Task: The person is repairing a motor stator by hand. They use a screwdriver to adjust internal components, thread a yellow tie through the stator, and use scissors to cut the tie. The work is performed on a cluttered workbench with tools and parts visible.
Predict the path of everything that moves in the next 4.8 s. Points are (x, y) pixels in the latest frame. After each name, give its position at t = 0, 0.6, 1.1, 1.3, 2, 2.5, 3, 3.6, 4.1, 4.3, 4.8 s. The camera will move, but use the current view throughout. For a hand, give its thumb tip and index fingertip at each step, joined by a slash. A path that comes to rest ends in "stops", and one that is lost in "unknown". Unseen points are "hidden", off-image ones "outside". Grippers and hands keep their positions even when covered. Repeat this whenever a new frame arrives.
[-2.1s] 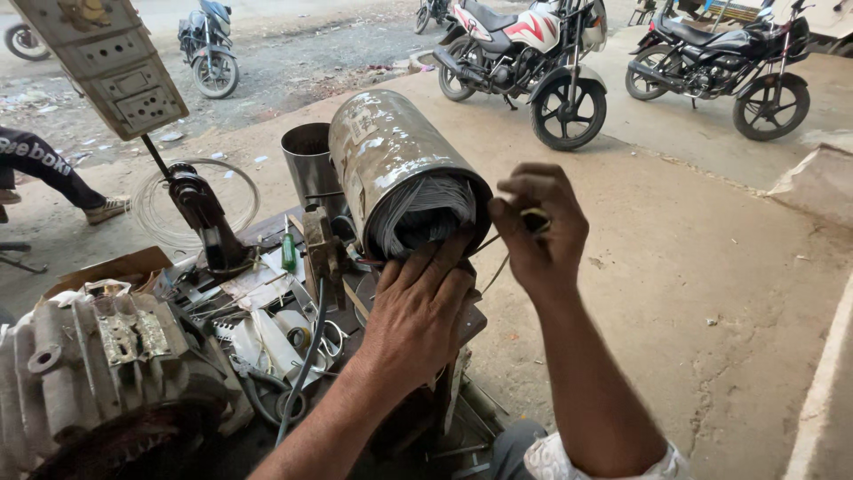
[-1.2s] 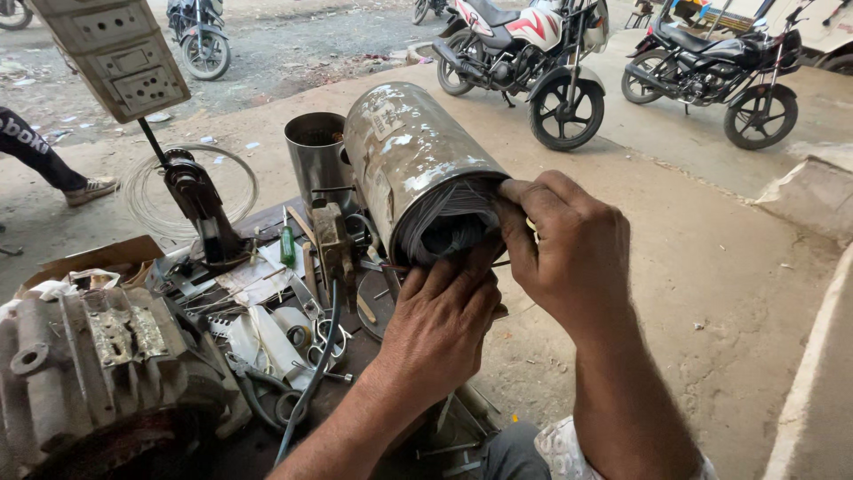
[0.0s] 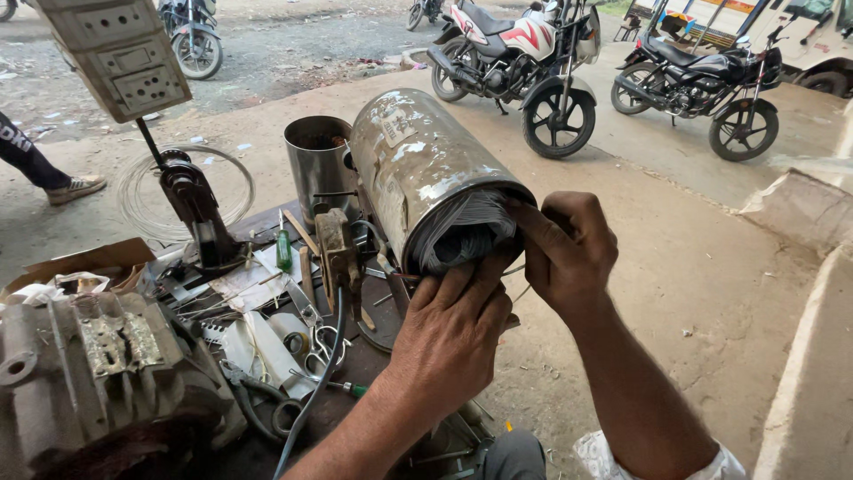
yellow tie strip: (516, 269) (510, 284) (484, 282) (469, 302) (479, 308) (483, 284) (484, 290) (512, 261) (563, 274) (528, 250) (515, 259)
left hand: (501, 326)/(497, 305) (502, 324)/(500, 308) (455, 323)/(455, 324) (485, 348)/(491, 344) (491, 385)/(489, 363) (487, 350)/(494, 321) (487, 340)/(495, 327) (439, 326)/(420, 318) (529, 348)/(530, 330) (516, 346)/(514, 330) (508, 358)/(506, 343)
right hand: (526, 217)/(514, 203) (540, 251)/(545, 214) (517, 318)/(520, 300) (503, 363)/(498, 344) (506, 362)/(480, 331) (504, 334)/(500, 317) (506, 338)/(504, 326) (576, 238)/(575, 231) (656, 235)/(617, 261) (601, 189)/(590, 212) (553, 227)/(578, 218)

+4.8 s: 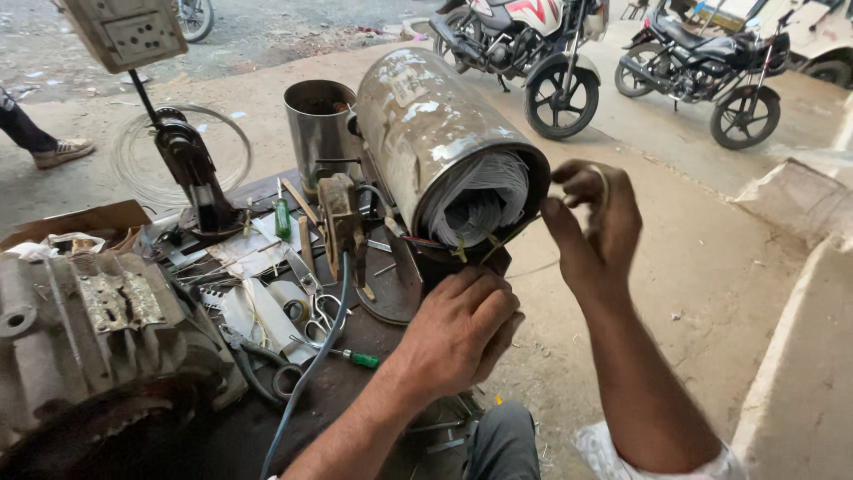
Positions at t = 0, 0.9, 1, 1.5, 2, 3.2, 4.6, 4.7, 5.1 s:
yellow tie strip: (520, 229) (469, 274) (467, 274) (471, 268) (486, 250) (514, 232) (514, 227) (513, 226) (525, 228)
steel scissors: (319, 307) (319, 307) (319, 307) (319, 307) (319, 307) (319, 307) (472, 431) (472, 443) (512, 441)
left hand: (512, 323)/(511, 308) (501, 330)/(503, 313) (502, 328)/(502, 315) (498, 332)/(497, 318) (438, 379)/(434, 368) (365, 434)/(351, 409) (448, 309)/(435, 275) (453, 305)/(447, 270) (511, 297)/(536, 233)
right hand: (563, 194)/(590, 186) (512, 240)/(496, 227) (516, 243)/(506, 232) (510, 241)/(500, 232) (540, 274)/(533, 260) (330, 346)/(320, 330) (461, 451)/(467, 452) (459, 460)/(459, 466) outside/(500, 477)

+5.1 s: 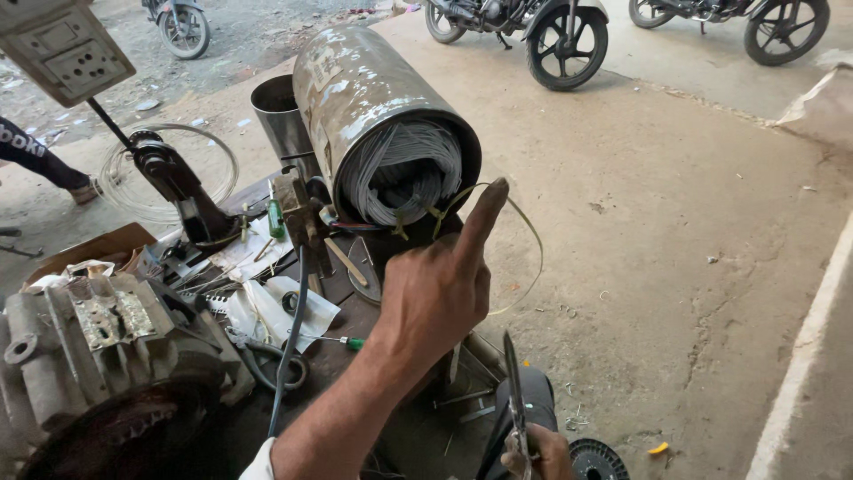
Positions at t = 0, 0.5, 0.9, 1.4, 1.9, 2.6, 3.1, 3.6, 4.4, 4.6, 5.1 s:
yellow tie strip: (493, 189) (463, 254) (473, 250) (481, 243) (487, 245) (483, 337) (418, 445) (386, 404) (369, 423) (369, 418) (372, 283)
steel scissors: (517, 407) (594, 344) (530, 239) (515, 232) (511, 229) (519, 279) (425, 319) (383, 284) stops
short green-handled screwdriver: (350, 343) (350, 343) (350, 343) (350, 343) (350, 343) (350, 343) (350, 343) (350, 343) (377, 334) (452, 312) (488, 324)
left hand: (473, 263)/(486, 193) (466, 305)/(486, 273) (484, 303)/(494, 273) (494, 296)/(504, 266) (494, 296)/(510, 262) (441, 352)/(468, 320) (398, 423)/(400, 407) (340, 400)/(334, 390) (357, 394)/(351, 386) (363, 386)/(356, 377) (379, 210)/(316, 160)
right hand: (496, 449)/(511, 442) (563, 358)/(598, 348) (533, 245)/(579, 242) (508, 238)/(546, 238) (534, 235)/(542, 245) (508, 295)/(535, 291) (449, 346)/(476, 338) (369, 366)/(364, 357) (367, 344)/(377, 329) (435, 317)/(435, 303) (444, 320)/(458, 286)

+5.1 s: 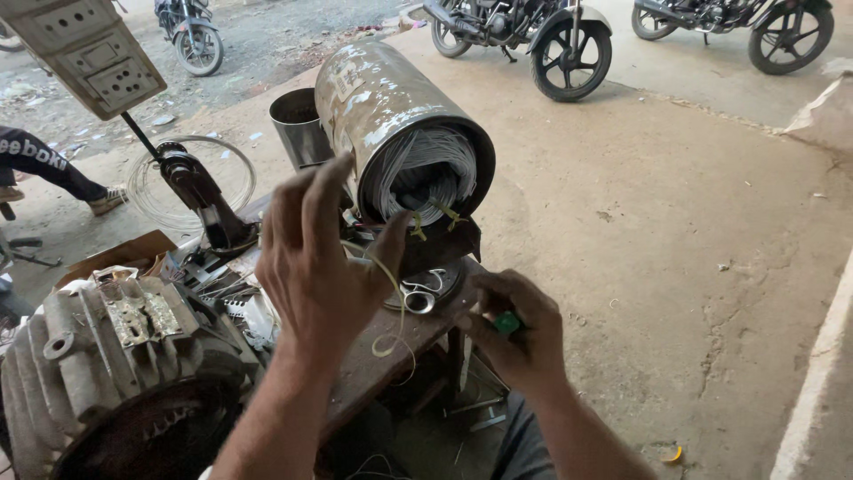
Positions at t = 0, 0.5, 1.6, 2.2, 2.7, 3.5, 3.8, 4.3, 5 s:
cylindrical motor stator with grey windings: (404, 133) (383, 131) (404, 134) stops
yellow tie strip: (392, 283) (349, 279) (350, 296) (434, 356) (456, 331) (406, 254) (408, 249) (422, 264) (444, 281)
short green-handled screwdriver: (504, 323) (440, 168) (530, 186) (514, 350) (497, 398) (582, 290) (541, 256) (530, 219) (535, 232)
left hand: (401, 212)/(346, 164) (342, 224)/(331, 184) (349, 207)/(330, 187) (429, 310)/(420, 280) (446, 344)/(439, 335) (399, 297)/(395, 279) (414, 297)/(411, 277) (433, 316)/(426, 300) (457, 334)/(455, 317)
right hand: (461, 318)/(475, 286) (422, 160)/(395, 101) (470, 185)/(502, 130) (480, 362)/(473, 353) (466, 390)/(458, 371) (598, 306)/(580, 271) (521, 256)/(536, 241) (499, 212)/(519, 204) (518, 232)/(530, 212)

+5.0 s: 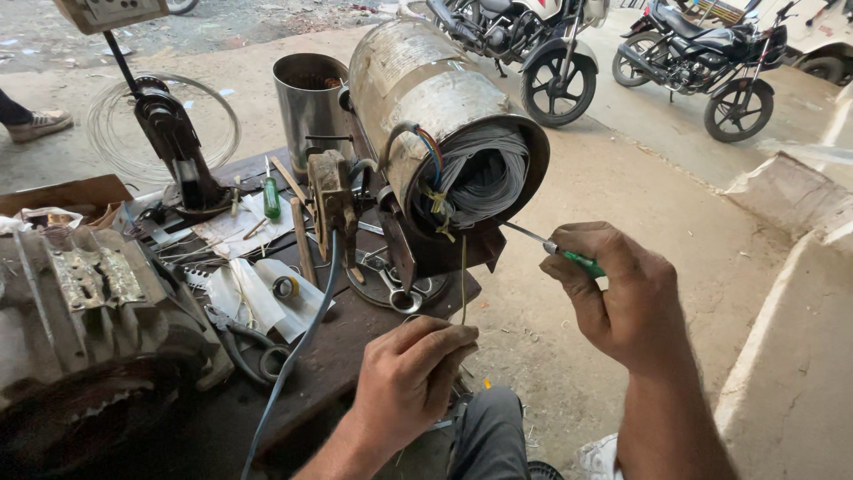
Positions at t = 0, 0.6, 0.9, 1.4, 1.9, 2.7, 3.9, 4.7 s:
yellow tie strip: (464, 291) (473, 299) (472, 313) (479, 331) (476, 342) (477, 345) (445, 361) (453, 364)
short green-handled screwdriver: (570, 257) (542, 272) (539, 271) (565, 261) (538, 268) (549, 264) (559, 265) (576, 249)
left hand: (469, 347)/(472, 331) (478, 353)/(481, 337) (471, 364)/(475, 349) (478, 379)/(480, 366) (476, 393)/(478, 378) (476, 396)/(475, 385) (443, 413)/(445, 403) (456, 417)/(455, 406)
right hand: (553, 254)/(567, 236) (534, 275)/(553, 268) (530, 281)/(549, 271) (548, 265)/(556, 249) (536, 273)/(538, 256) (537, 264)/(538, 251) (568, 248)/(542, 232) (557, 255)/(550, 231)

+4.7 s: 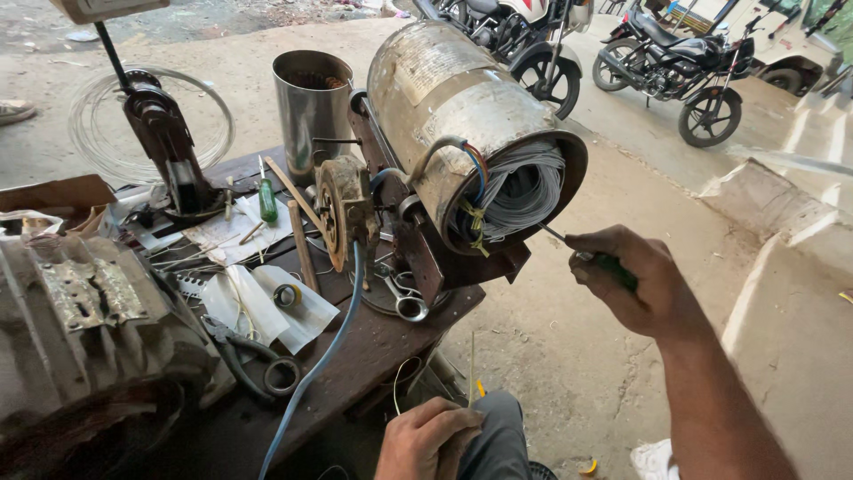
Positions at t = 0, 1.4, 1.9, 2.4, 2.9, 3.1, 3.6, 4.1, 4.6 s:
yellow tie strip: (472, 376) (421, 354) (454, 424) (478, 352) (465, 396) (478, 401) (481, 393) (550, 413) (562, 411)
short green-handled screwdriver: (600, 261) (552, 302) stops
left hand: (477, 430)/(475, 418) (429, 405)/(433, 385) (427, 392)/(427, 377) (478, 442)/(482, 438) outside/(510, 443) outside/(502, 439) outside/(498, 455) (498, 478)/(506, 447) (494, 451)/(480, 397)
right hand: (581, 268)/(575, 244) (453, 458)/(441, 423) outside/(501, 474) (492, 423)/(495, 414) (490, 463)/(499, 448) (486, 464)/(499, 449) outside/(488, 468) (486, 462)/(497, 450) (494, 445)/(511, 446)

